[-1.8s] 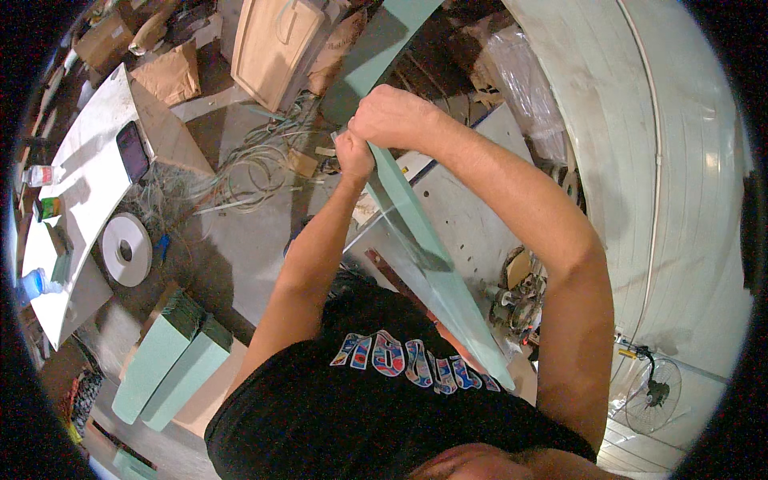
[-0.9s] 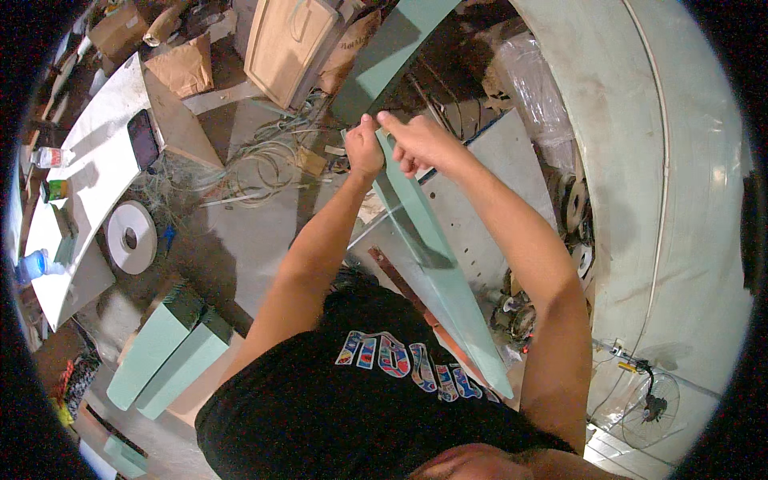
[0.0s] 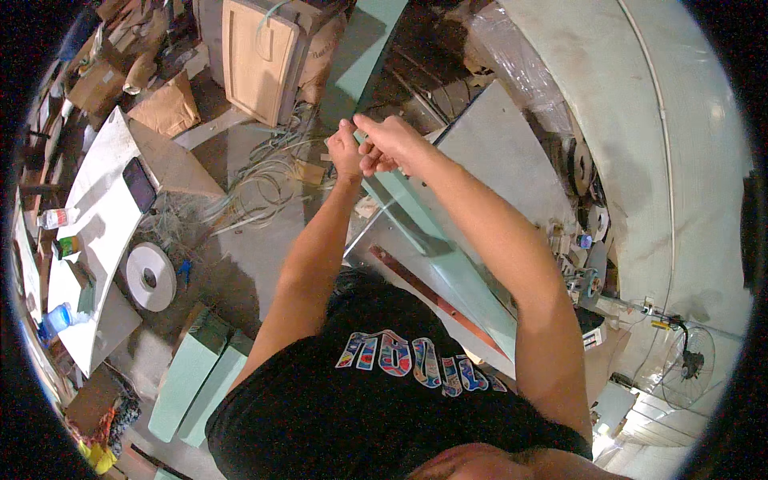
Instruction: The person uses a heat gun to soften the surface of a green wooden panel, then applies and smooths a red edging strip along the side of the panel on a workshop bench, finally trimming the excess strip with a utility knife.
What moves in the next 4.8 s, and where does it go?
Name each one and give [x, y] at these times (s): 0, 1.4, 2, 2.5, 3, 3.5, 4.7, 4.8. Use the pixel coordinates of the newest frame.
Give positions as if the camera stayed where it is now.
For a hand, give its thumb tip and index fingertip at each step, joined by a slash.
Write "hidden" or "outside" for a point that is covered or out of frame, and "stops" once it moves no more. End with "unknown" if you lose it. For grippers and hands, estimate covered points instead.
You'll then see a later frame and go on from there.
long green wooden panel with rounded end: [434, 246] [453, 271] [431, 269] [433, 283] [449, 292] [459, 287] [466, 290] [467, 291]
thin green edging strip: [414, 206] [478, 314] [431, 283] [455, 288] [459, 292] [471, 290] [549, 382] [549, 383]
left hand: [343, 120]/[354, 141] [312, 103]/[327, 115] [316, 101]/[317, 108] [299, 78]/[299, 76] [401, 224]/[408, 216] [408, 222]/[417, 216] [419, 250]/[419, 236] [418, 250]/[418, 236]
right hand: [358, 124]/[365, 152] [517, 360]/[512, 357] [437, 293]/[445, 295] [419, 240]/[419, 250] [429, 246]/[423, 255] [441, 246]/[432, 252] [585, 421]/[583, 425] [582, 421]/[580, 425]

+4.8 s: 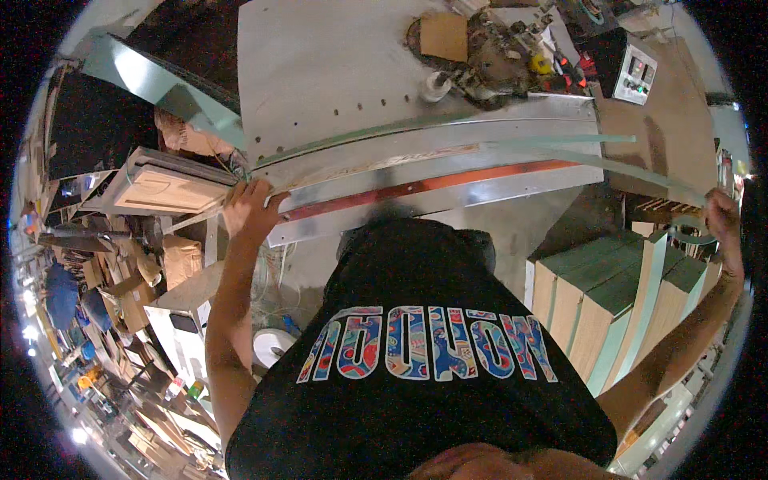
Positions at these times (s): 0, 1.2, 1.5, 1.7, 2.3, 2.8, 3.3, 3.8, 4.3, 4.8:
long green wooden panel with rounded end: [390, 161] [430, 166] [428, 174] [456, 164] [480, 158] [505, 159] [480, 166] [472, 166] [484, 162] [452, 172]
thin green edging strip: [624, 168] [475, 190] [486, 192] [525, 178] [648, 174] [599, 172] [608, 168] [611, 197] [577, 173] [567, 213]
left hand: [285, 194]/[267, 190] [412, 173]/[412, 163] [464, 171]/[462, 165] [459, 167]/[456, 164] [440, 164]/[436, 160] [514, 162]/[514, 158] [519, 165]/[521, 157] [523, 168]/[514, 157] [526, 159]/[515, 145] [536, 171]/[510, 151]
right hand: [706, 204]/[708, 212] [485, 168]/[490, 165] [493, 174]/[503, 178] [556, 176]/[561, 181] [679, 179]/[679, 187] [625, 174]/[616, 170] [557, 160]/[557, 161] [589, 166]/[587, 165] [602, 183]/[601, 189] [587, 210]/[586, 215]

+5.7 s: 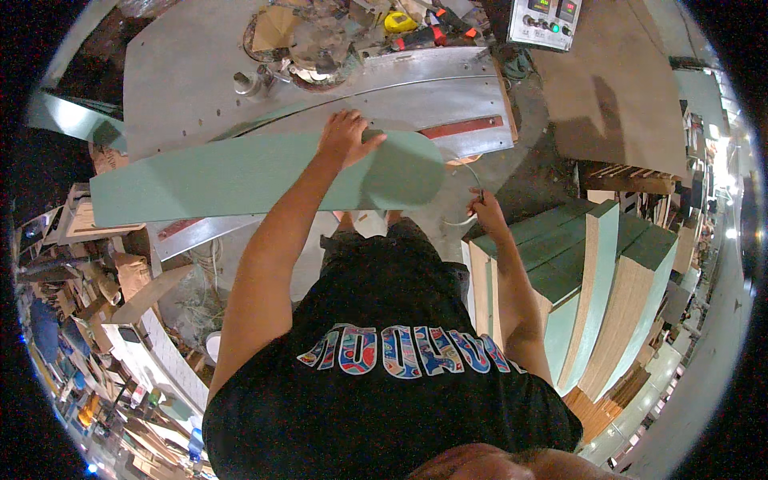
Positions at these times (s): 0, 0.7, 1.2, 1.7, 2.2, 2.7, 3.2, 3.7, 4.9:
long green wooden panel with rounded end: [270, 172] [291, 171] [319, 169] [319, 172] [302, 180] [254, 163] [249, 162] [242, 159] [255, 161]
thin green edging strip: [476, 192] [470, 193] [466, 241] [405, 242] [385, 203] [367, 182] [370, 206] [322, 248] [253, 276]
left hand: [382, 140]/[363, 125] [418, 137]/[397, 105] [405, 138]/[394, 103] [408, 135]/[388, 100] [416, 201]/[399, 198] [438, 188]/[428, 180] [428, 187]/[425, 186] [308, 315]/[309, 308] [229, 327]/[225, 322]
right hand: [476, 204]/[472, 189] [468, 152]/[474, 167] [468, 230]/[475, 244] [426, 276]/[430, 280] [424, 169]/[428, 154] [395, 137]/[401, 115] [381, 135]/[385, 106] [387, 132]/[390, 105] [374, 97]/[378, 95]

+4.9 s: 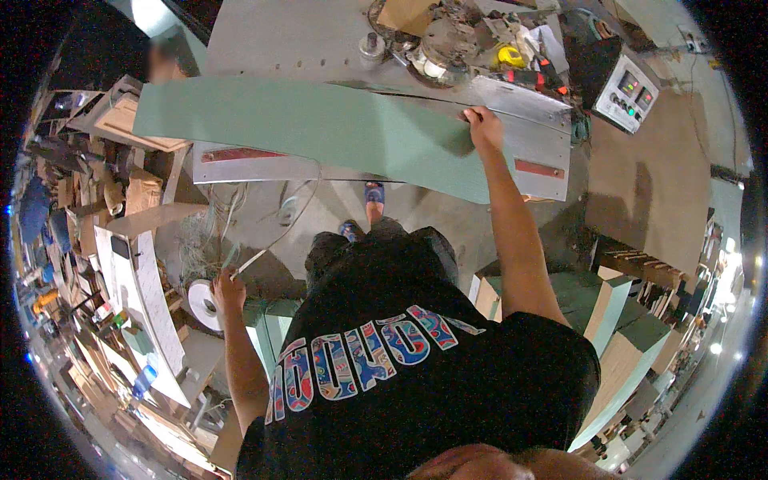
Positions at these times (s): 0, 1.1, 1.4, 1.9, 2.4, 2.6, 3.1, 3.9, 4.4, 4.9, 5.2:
long green wooden panel with rounded end: [330, 126] [318, 119] [311, 119] [299, 115] [285, 118] [285, 113] [282, 110] [241, 108] [234, 102] stops
thin green edging strip: [278, 236] [278, 241] [319, 229] [272, 202] [266, 201] [205, 191] [187, 192] [207, 174] [203, 168] [193, 167] [172, 159]
left hand: [235, 279]/[232, 272] [248, 261]/[246, 257] [301, 249]/[301, 248] [318, 182]/[315, 185] [182, 250]/[183, 244] [158, 244]/[158, 242] [163, 228]/[160, 228] [230, 153]/[225, 148] [233, 161]/[231, 155] [170, 183]/[172, 174] [151, 176]/[152, 170]
right hand: [464, 112]/[468, 112] [463, 119]/[468, 114] [412, 141]/[418, 119] [340, 161]/[325, 118] [341, 162]/[331, 115] [345, 163]/[334, 114] [331, 159]/[336, 107] [245, 148]/[232, 111] stops

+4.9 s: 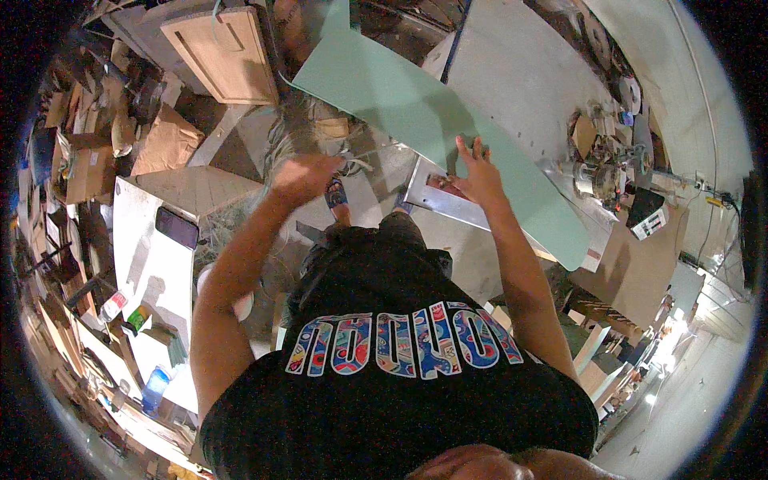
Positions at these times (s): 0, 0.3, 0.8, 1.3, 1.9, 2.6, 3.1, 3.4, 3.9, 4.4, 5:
long green wooden panel with rounded end: [450, 130] [450, 128] [466, 144] [476, 156] [489, 162] [485, 147] [480, 139] [480, 138] [480, 133] [484, 141] [491, 149]
thin green edging strip: [354, 162] [312, 135] [353, 163] [339, 125] [339, 125] [376, 117] [358, 92] [273, 87] [191, 82] hidden hidden
left hand: [329, 174]/[337, 163] [285, 148]/[286, 139] [340, 102]/[324, 102] [315, 80]/[292, 77] [373, 79]/[353, 67] [415, 145]/[410, 143] [349, 142]/[350, 136] [224, 93]/[224, 89] [78, 67]/[72, 64] unknown
right hand: [452, 178]/[458, 135] [447, 178]/[455, 134] [437, 170]/[454, 131] [509, 169]/[527, 160] [526, 181]/[543, 173] [422, 146]/[438, 97] [428, 148]/[450, 100] [428, 149]/[451, 100] [429, 148]/[453, 99] [428, 146]/[451, 98] [427, 143]/[453, 116]

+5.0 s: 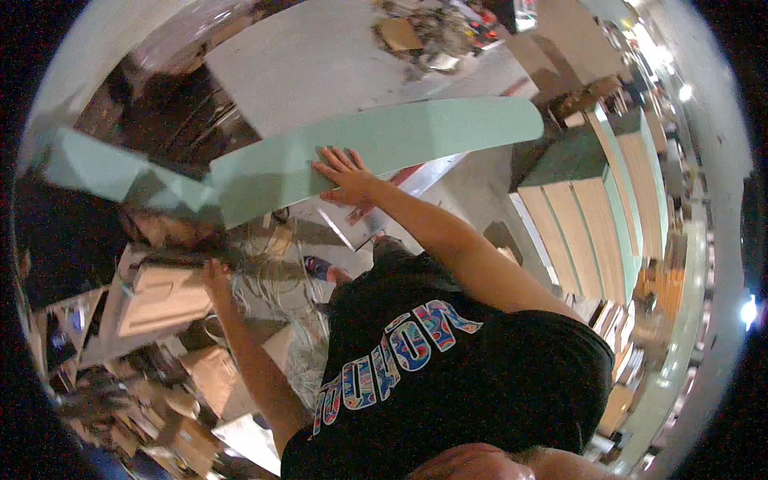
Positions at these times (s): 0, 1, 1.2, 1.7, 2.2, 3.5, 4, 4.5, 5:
long green wooden panel with rounded end: [366, 144] [404, 151] [402, 151] [403, 152] [380, 153] [446, 135] [463, 132] [445, 152] [440, 157]
red and black utility knife: [484, 24] [484, 24] [484, 24] [484, 24] [484, 24] [484, 24] [499, 21] [527, 94] [514, 96]
left hand: [213, 258]/[206, 256] [216, 221]/[210, 226] [226, 221]/[221, 230] [234, 224]/[216, 235] [240, 212]/[227, 221] [474, 119]/[462, 104] [478, 121]/[465, 105] [426, 151]/[394, 164] [426, 162]/[398, 193]
right hand: [327, 197]/[317, 161] [452, 118]/[458, 101] [448, 122]/[452, 104] [454, 123]/[465, 104] [457, 123]/[464, 105] [487, 36]/[484, 29] [488, 27]/[487, 18] [522, 104]/[516, 97] [513, 108]/[505, 106]

